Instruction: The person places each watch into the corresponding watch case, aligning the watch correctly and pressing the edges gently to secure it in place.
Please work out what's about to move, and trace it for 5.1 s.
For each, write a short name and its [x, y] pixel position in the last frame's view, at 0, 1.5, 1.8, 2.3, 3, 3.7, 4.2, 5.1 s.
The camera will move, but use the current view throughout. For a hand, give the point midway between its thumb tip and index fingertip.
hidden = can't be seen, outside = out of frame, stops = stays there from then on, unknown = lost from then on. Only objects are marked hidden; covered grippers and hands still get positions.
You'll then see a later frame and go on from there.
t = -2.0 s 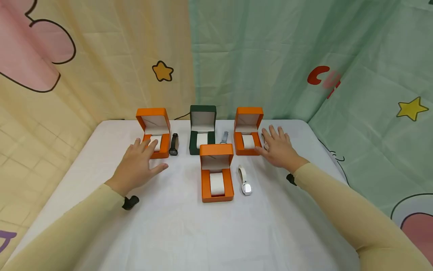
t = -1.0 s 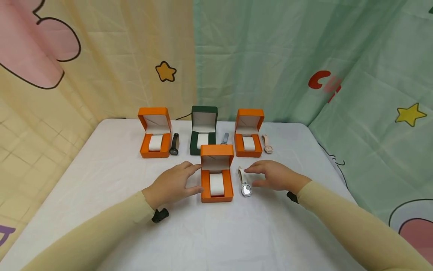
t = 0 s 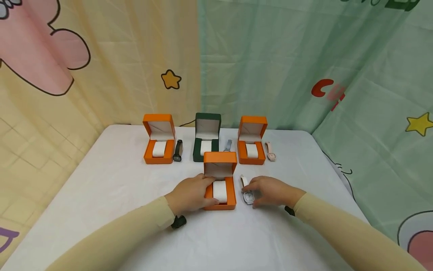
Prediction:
white wristwatch: [248, 196] [248, 197] [248, 197] [248, 196] [248, 194] [249, 185] [249, 171] [234, 154]
white watch pillow: [219, 191] [220, 192] [220, 192] [219, 190] [218, 188] [215, 182] [215, 165] [220, 149]
left hand: [215, 192] [217, 194] [217, 195] [216, 191] [215, 188] [212, 184] [212, 166] [216, 148]
right hand: [246, 202] [245, 201] [245, 201] [246, 200] [246, 199] [247, 189] [247, 176] [233, 158]

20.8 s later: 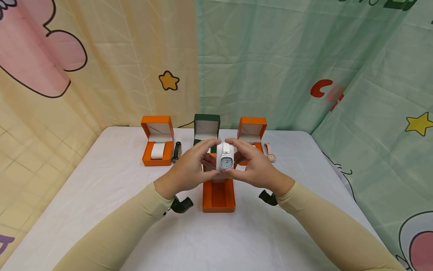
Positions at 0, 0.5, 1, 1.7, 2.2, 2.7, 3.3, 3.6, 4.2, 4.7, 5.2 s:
white wristwatch: [227, 161] [226, 162] [226, 163] [225, 169] [224, 175] [223, 180] [222, 189] stops
white watch pillow: [223, 157] [223, 157] [223, 158] [221, 165] [220, 173] [220, 178] [219, 187] [219, 190] stops
left hand: [219, 157] [219, 158] [219, 159] [218, 168] [219, 173] [217, 179] [216, 189] [216, 191] stops
right hand: [222, 157] [222, 156] [223, 157] [223, 165] [223, 172] [224, 180] [224, 189] [223, 192] stops

